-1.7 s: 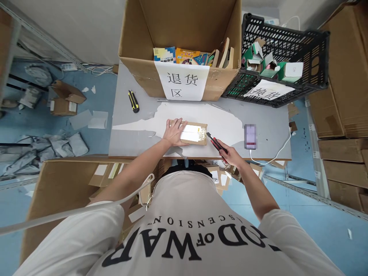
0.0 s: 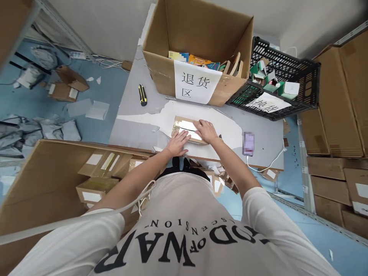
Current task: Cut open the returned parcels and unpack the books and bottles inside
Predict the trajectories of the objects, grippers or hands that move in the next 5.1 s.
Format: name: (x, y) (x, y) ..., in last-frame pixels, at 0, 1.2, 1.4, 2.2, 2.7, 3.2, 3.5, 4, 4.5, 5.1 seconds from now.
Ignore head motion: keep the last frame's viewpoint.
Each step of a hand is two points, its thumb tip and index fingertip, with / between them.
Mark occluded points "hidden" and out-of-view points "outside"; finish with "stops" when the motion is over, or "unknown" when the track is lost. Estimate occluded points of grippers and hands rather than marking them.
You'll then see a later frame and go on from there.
crumpled printed paper ball: hidden (185, 123) (185, 123) (185, 123) (203, 128) (205, 128) (205, 128) (201, 127) (200, 128) (200, 121)
left hand: (188, 150)/(191, 136) (172, 137)/(178, 121) (173, 137)/(177, 121) (186, 140)/(186, 137) (192, 144)/(186, 139) (186, 146)/(179, 122) (183, 132)/(180, 121) (197, 125)/(194, 125) unknown
right hand: (196, 132)/(193, 122) (192, 143)/(193, 135) (193, 145)/(194, 142) (201, 138)/(198, 137) (207, 136)/(211, 136) (205, 141)/(216, 127) (210, 134)/(214, 124) (204, 131)/(205, 128) (205, 132)/(204, 129) (197, 126)/(197, 122)

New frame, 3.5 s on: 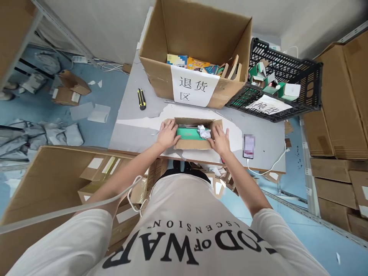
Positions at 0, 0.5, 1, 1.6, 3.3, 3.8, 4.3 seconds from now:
crumpled printed paper ball: (204, 132) (199, 131) (199, 132) (197, 126) (157, 137) stops
small white paper scrap: hidden hidden hidden (181, 120) (143, 135) stops
folded white packing paper: hidden hidden hidden hidden hidden (178, 128) (150, 135)
left hand: (181, 137)/(178, 126) (196, 129)/(193, 129) unknown
right hand: (209, 138)/(212, 128) (203, 135)/(204, 132) (203, 136)/(203, 133) (195, 131)/(195, 127) (193, 127)/(197, 130) (186, 128)/(182, 129) (202, 136)/(197, 133)

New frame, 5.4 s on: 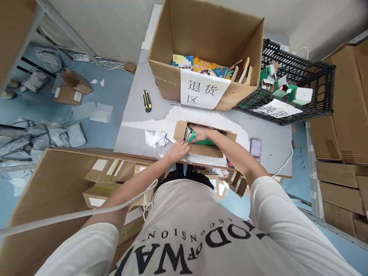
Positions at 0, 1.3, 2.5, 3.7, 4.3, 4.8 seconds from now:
small cardboard parcel: (205, 141) (197, 120) stops
green and white product box: hidden (239, 146) (215, 158) (213, 156) (210, 155) (205, 154)
left hand: (187, 148)/(190, 148) (182, 128)/(185, 130) (210, 159)/(215, 142) (210, 157)/(207, 155) (209, 163)/(210, 143) (206, 159)/(206, 142)

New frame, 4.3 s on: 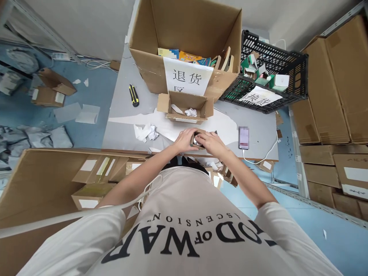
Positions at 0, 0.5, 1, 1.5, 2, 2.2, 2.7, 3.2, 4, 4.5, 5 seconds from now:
green and white product box: (197, 140) (193, 140) (170, 129) (167, 128) stops
cream bottle with metal lid: (197, 140) (194, 140) (205, 123) (201, 139) (203, 138) (203, 138) (205, 135) (206, 120) (201, 126) stops
left hand: (198, 151)/(198, 131) (195, 147)/(194, 130) (174, 138)/(166, 120) (183, 150)/(178, 135) (197, 160)/(194, 149) (198, 161)/(194, 151) (196, 156)/(195, 148) (189, 140)/(194, 133) (188, 144)/(189, 139) (188, 142)/(187, 133) (184, 138)/(194, 140)
right hand: (202, 143)/(195, 139) (198, 142)/(192, 138) (212, 130)/(214, 113) (203, 140)/(206, 133) (210, 119)/(209, 118) (214, 117)/(208, 118) (231, 114)/(214, 111) (221, 101)/(217, 93) (220, 106)/(211, 99) (217, 108)/(211, 99) (221, 105)/(211, 101)

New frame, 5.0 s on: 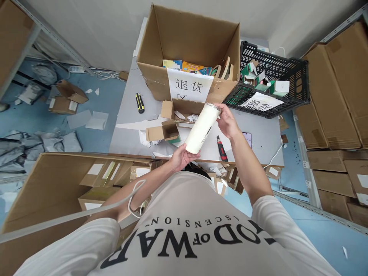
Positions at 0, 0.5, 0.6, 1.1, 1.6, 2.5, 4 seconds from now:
cream bottle with metal lid: (202, 129) (198, 119) (188, 114) (179, 131) (176, 136) hidden hidden
left hand: (186, 142)/(195, 144) (180, 146)/(186, 149) (177, 150)/(173, 149) (179, 143)/(174, 129) (179, 144)/(173, 131) (178, 147)/(172, 128) (178, 145)/(168, 121)
right hand: (221, 112)/(212, 107) (211, 111)/(214, 100) (201, 114)/(207, 100) (180, 138)/(180, 128) (177, 142)/(177, 136) (176, 143)/(174, 136) (179, 142)/(172, 134)

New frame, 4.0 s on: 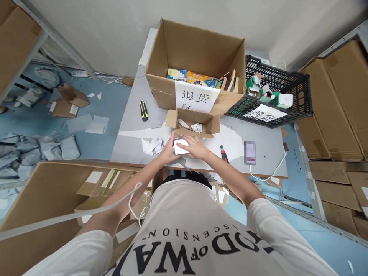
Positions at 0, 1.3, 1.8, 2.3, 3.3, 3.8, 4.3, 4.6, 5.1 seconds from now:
small cardboard parcel: (193, 124) (193, 124) (193, 124) (193, 124) (199, 133) (196, 142) (196, 142) (197, 145) (195, 141)
green and white product box: (182, 146) hidden (281, 87) (283, 82) stops
crumpled printed paper ball: (159, 146) (159, 146) (158, 146) (157, 143) (172, 145) (171, 155) (172, 152) (172, 147) (172, 147)
left hand: (184, 156)/(174, 132) (171, 165)/(166, 156) (159, 150)/(144, 145) (155, 147)/(154, 141) (173, 152)/(176, 145) (175, 159)/(172, 147) (177, 155)/(175, 151) (179, 151)/(176, 149) (181, 143)/(175, 143)

